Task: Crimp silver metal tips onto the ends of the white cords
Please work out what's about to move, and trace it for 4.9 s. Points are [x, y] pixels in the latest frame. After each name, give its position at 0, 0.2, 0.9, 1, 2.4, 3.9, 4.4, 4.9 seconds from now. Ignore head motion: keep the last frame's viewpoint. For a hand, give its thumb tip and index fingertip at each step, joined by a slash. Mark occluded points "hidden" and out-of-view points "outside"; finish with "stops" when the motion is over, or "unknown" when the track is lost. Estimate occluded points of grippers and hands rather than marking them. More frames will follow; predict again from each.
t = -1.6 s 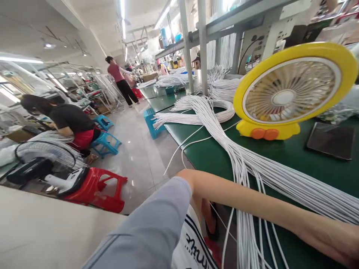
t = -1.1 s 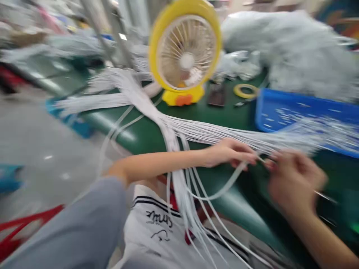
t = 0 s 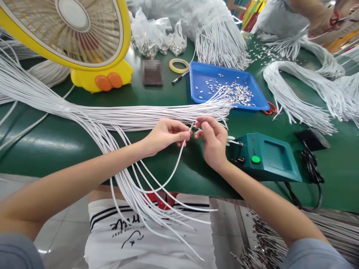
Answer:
left hand: [196, 139]/[192, 137] [197, 139]/[193, 138] [195, 132]/[190, 131] [196, 135]/[191, 134] [192, 127]/[188, 129] [198, 143]/[188, 138] [198, 142]/[191, 137] [197, 136]/[191, 136]
right hand: [201, 122]/[196, 123] [198, 123]/[192, 124] [197, 125]/[194, 127] [195, 124]/[192, 122] [193, 122]/[194, 129] [196, 126]/[192, 126] [194, 130]/[194, 135] [202, 125]/[190, 127]

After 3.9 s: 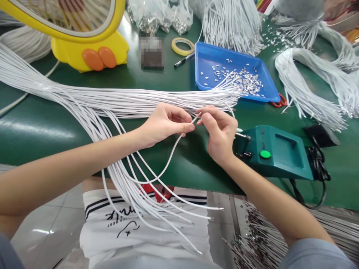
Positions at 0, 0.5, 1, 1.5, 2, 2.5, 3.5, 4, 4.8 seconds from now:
white cord: [165, 170] [166, 171] [167, 172] [166, 170] [154, 162] [163, 173] [161, 171] [178, 163] [175, 163]
left hand: [203, 134]/[191, 128] [204, 132]/[195, 127] [203, 125]/[195, 126] [204, 130]/[190, 126] [187, 123]/[185, 123] [193, 114]/[189, 116] [186, 114]/[190, 110] [216, 133]/[224, 123] [217, 136]/[220, 126]
right hand: [202, 114]/[197, 114] [198, 119]/[198, 124] [208, 114]/[194, 116] [193, 120]/[195, 123] [190, 123]/[192, 131] [199, 113]/[197, 99] [212, 115]/[204, 112] [233, 138]/[236, 138] [233, 138]/[235, 142]

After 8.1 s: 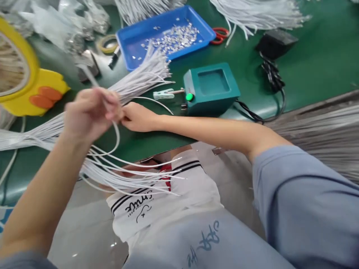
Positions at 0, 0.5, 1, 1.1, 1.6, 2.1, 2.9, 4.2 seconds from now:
white cord: [117, 142] [118, 141] [119, 140] [128, 136] [123, 141] [125, 144] [124, 142] [121, 142]

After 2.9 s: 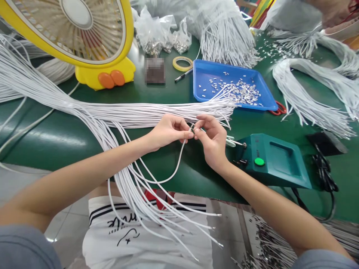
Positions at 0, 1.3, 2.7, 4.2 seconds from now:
left hand: [201, 139]/[189, 135] [200, 131]/[191, 136] [198, 128]/[194, 131] [200, 132]/[195, 135]
right hand: [195, 128]/[196, 119] [201, 127]/[192, 119] [202, 122]/[201, 111] [203, 124]/[198, 112]

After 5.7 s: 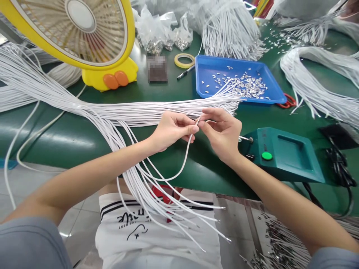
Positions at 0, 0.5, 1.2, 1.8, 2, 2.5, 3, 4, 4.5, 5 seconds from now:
white cord: [181, 171] [173, 161] [175, 168] [182, 173] [173, 163] [184, 170] [188, 164] [191, 161] [189, 164] [194, 170]
left hand: [208, 131]/[198, 129] [188, 124]/[195, 127] [193, 122]/[194, 123] [197, 129]/[196, 131] [188, 123]/[193, 128] [208, 133]/[212, 117] [218, 138]/[220, 130] [219, 138]/[219, 129] [219, 140]/[220, 130] [235, 139]/[233, 129]
right hand: [199, 121]/[202, 112] [195, 132]/[199, 123] [202, 121]/[191, 114] [201, 123]/[197, 128] [195, 129]/[196, 132] [230, 135]/[229, 125] [234, 142]/[239, 142] [234, 141]/[238, 146] [255, 129]/[243, 126] [271, 124]/[256, 120]

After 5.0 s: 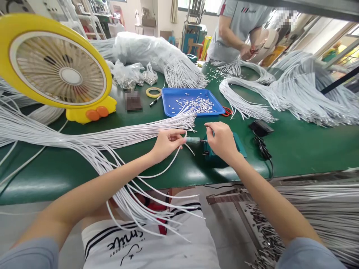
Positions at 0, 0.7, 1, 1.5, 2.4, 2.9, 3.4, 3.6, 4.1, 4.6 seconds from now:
white cord: [167, 167] [153, 196] [143, 201] [148, 209] [156, 204] [156, 200] [157, 196] [157, 195] [162, 183] [164, 173]
left hand: [188, 139]/[187, 134] [193, 170]/[192, 173] [182, 170]/[178, 170] [185, 182]/[176, 178] [185, 175]/[178, 174] [185, 170]/[174, 169] [177, 165]/[174, 172] [176, 164]/[174, 172] [180, 147]/[179, 151] [179, 137]/[177, 143]
right hand: [209, 127]/[203, 126] [198, 134]/[189, 134] [179, 145]/[174, 145] [178, 170]/[177, 168] [186, 163]/[177, 159] [179, 162]/[177, 155] [174, 156]/[173, 154] [183, 153]/[183, 154] [205, 140]/[208, 142] [202, 93]/[200, 94]

